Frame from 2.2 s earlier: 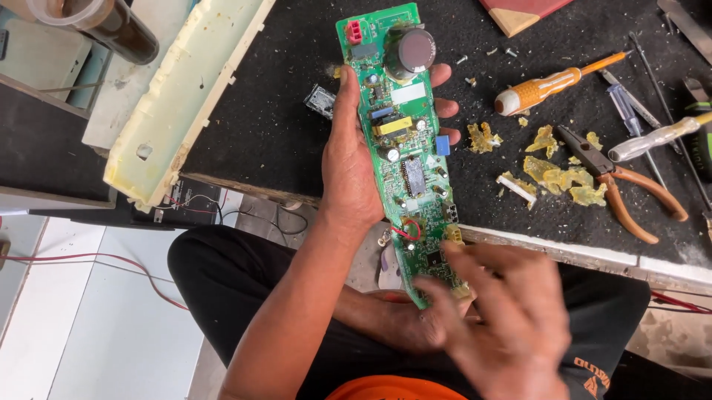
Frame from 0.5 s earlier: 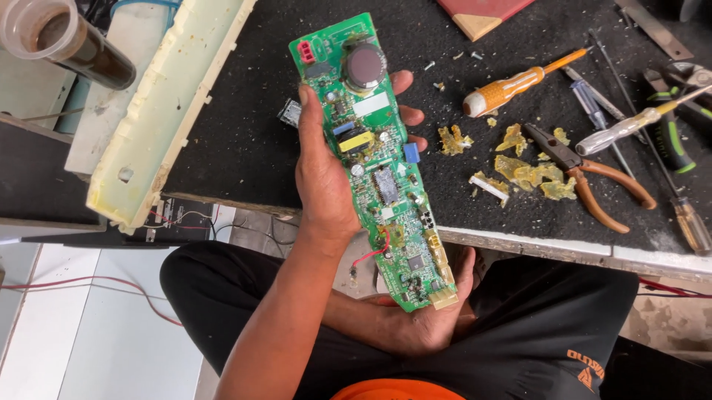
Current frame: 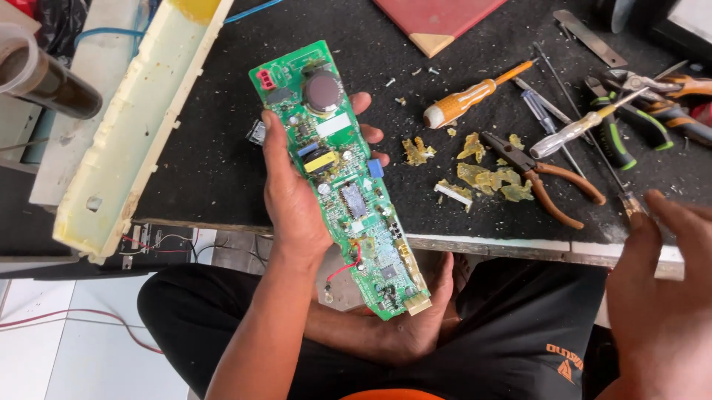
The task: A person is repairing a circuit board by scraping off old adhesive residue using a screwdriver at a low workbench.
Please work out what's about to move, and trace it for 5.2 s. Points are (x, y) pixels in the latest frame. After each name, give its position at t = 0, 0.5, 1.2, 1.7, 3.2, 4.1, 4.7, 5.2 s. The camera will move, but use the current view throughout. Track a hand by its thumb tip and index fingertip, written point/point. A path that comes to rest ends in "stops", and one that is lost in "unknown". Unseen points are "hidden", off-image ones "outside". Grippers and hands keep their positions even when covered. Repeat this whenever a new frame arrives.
clear-handled flat screwdriver with yellow collar: (583, 124) (583, 124) (583, 124) (583, 124) (636, 157) (402, 279) (409, 300) (412, 302)
left hand: (269, 118)/(344, 92) (267, 118)/(338, 92) (267, 120)/(341, 97) (267, 120)/(339, 96) (249, 126)/(347, 102) (250, 135)/(359, 118) (251, 133)/(352, 120) (246, 139)/(345, 125)
right hand: (642, 217)/(646, 204) (576, 159)/(579, 152) (606, 144)/(570, 156) (590, 165)/(564, 145) (626, 171)/(611, 198) (410, 314)/(401, 273) (420, 318)/(407, 290) (423, 313)/(408, 286)

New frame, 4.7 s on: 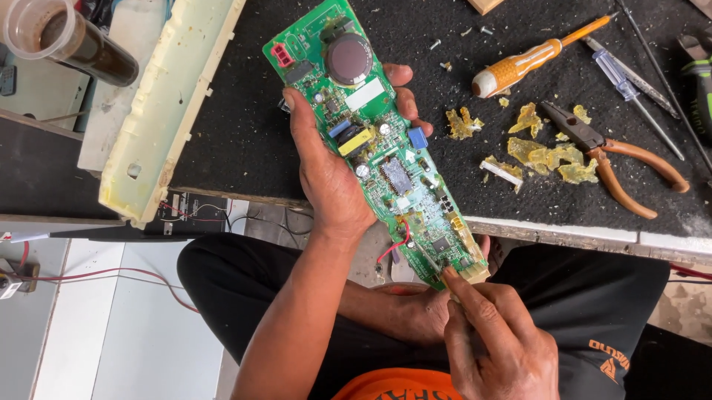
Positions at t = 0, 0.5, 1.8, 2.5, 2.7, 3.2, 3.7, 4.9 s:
clear-handled flat screwdriver with yellow collar: (447, 282) (451, 285) (435, 268) (456, 292) (454, 286) (450, 280) (450, 280) (434, 273)
left hand: (288, 93)/(400, 79) (282, 99)/(392, 85) (281, 99)/(382, 100) (275, 103)/(380, 100) (278, 104)/(383, 103) (277, 104)/(380, 104) (274, 104)/(375, 104) (281, 101)/(379, 105)
right hand: (459, 303)/(447, 272) (463, 298)/(448, 268) (474, 304)/(437, 263) (464, 304)/(454, 281) (463, 301)/(450, 272) (460, 295)/(447, 266) (465, 294)/(445, 267) (454, 295)/(437, 267)

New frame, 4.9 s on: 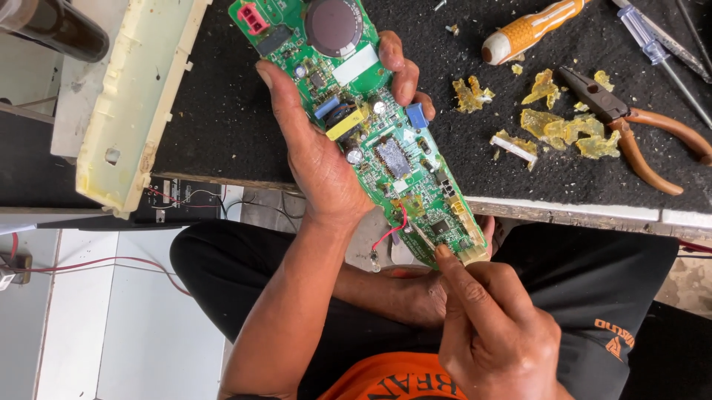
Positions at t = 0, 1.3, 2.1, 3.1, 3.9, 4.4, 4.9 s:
green circuit board: (367, 130) (337, 149) (391, 133) (381, 131) (363, 132) (352, 139) (395, 132)
clear-handled flat screwdriver with yellow collar: (442, 259) (443, 247) (439, 247) (446, 243) (430, 254) (446, 289) (430, 275)
piece of yellow adhesive residue: (412, 206) (349, 219) (385, 224) (375, 224) (361, 223) (376, 225) (424, 224)
left hand: (265, 65)/(381, 67) (255, 79)/(364, 82) (332, 79)/(377, 43) (343, 96)/(361, 43) (330, 82)/(358, 73) (269, 58)/(373, 67) (306, 40)/(415, 66)
right hand: (463, 280)/(445, 251) (457, 245)/(431, 236) (461, 257)/(418, 243) (481, 255)/(423, 240) (468, 261)/(416, 246) (454, 291)/(453, 273) (434, 316)/(440, 276)

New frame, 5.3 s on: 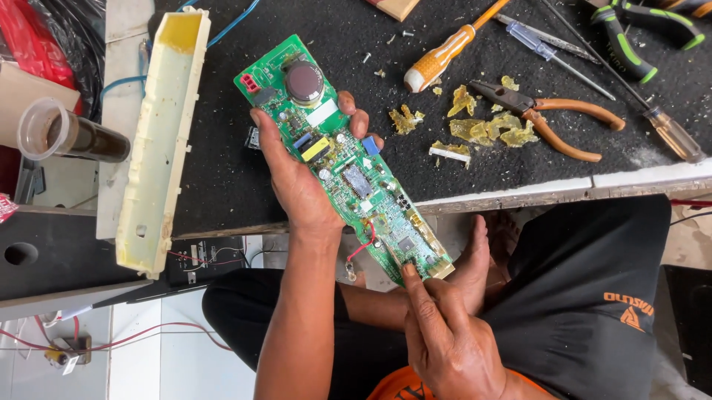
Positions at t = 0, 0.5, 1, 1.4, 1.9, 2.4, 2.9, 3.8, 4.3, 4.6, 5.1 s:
clear-handled flat screwdriver with yellow collar: (403, 270) (401, 272) (401, 271) (397, 268) (393, 259) (391, 256) (393, 256) (395, 257) (393, 255) stops
right hand: (412, 305)/(409, 269) (417, 300)/(403, 267) (405, 300)/(403, 266) (400, 296)/(400, 267) (394, 288)/(396, 257) (397, 282)/(393, 255) (399, 281)/(395, 257) (398, 274)/(395, 259) (399, 273)/(390, 258) (398, 270)/(391, 257) (405, 269)/(391, 252)

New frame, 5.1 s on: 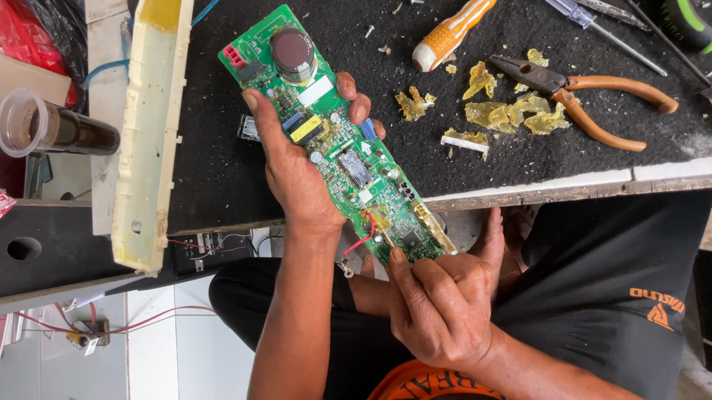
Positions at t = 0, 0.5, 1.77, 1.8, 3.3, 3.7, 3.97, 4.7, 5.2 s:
green circuit board: (334, 140) (335, 142) (332, 143) (332, 143) (323, 146) (322, 146) (323, 146) (318, 151) (319, 152)
clear-handled flat screwdriver with yellow collar: (395, 250) (403, 252) (399, 247) (400, 246) (395, 247) (388, 244) (392, 242) (400, 235) (408, 236)
left hand: (249, 93)/(338, 92) (245, 95)/(339, 93) (243, 98)/(333, 95) (242, 98)/(330, 95) (231, 103)/(324, 97) stops
right hand: (410, 270)/(395, 251) (405, 266)/(400, 250) (402, 269)/(398, 248) (401, 268)/(399, 249) (400, 266)/(394, 249) (399, 262)/(388, 248) (396, 263)/(391, 244) (402, 261)/(383, 207) (429, 280)/(374, 208)

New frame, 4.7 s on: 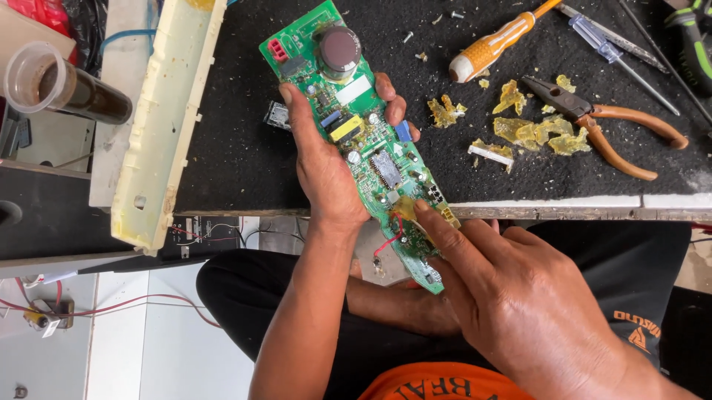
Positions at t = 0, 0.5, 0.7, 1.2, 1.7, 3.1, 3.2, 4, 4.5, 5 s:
green circuit board: (367, 144) (368, 145) (371, 146) (368, 147) (367, 149) (352, 158) (350, 159) (353, 155) stops
clear-handled flat screwdriver with yellow collar: (434, 236) (434, 239) (435, 240) (468, 240) (608, 178) (625, 169) (627, 169) (632, 179) (633, 182) (631, 186)
piece of yellow adhesive residue: (407, 208) (409, 206) (410, 211) (434, 191) (582, 118) (577, 138) stops
left hand: (283, 88)/(378, 94) (286, 88)/(379, 92) (289, 86)/(383, 93) (287, 85)/(381, 93) (282, 91)/(375, 94) (266, 101)/(353, 96) (265, 101)/(352, 98) (267, 100)/(353, 95) (266, 101)/(352, 93) (268, 101)/(355, 89)
right hand: (432, 262)/(421, 207) (449, 283)/(406, 208) (451, 283)/(409, 213) (466, 257)/(442, 201) (583, 175)/(585, 120) (596, 153)/(600, 139) (596, 153)/(602, 139) (601, 154)/(603, 141) (600, 152)/(605, 139) (601, 152)/(610, 143)

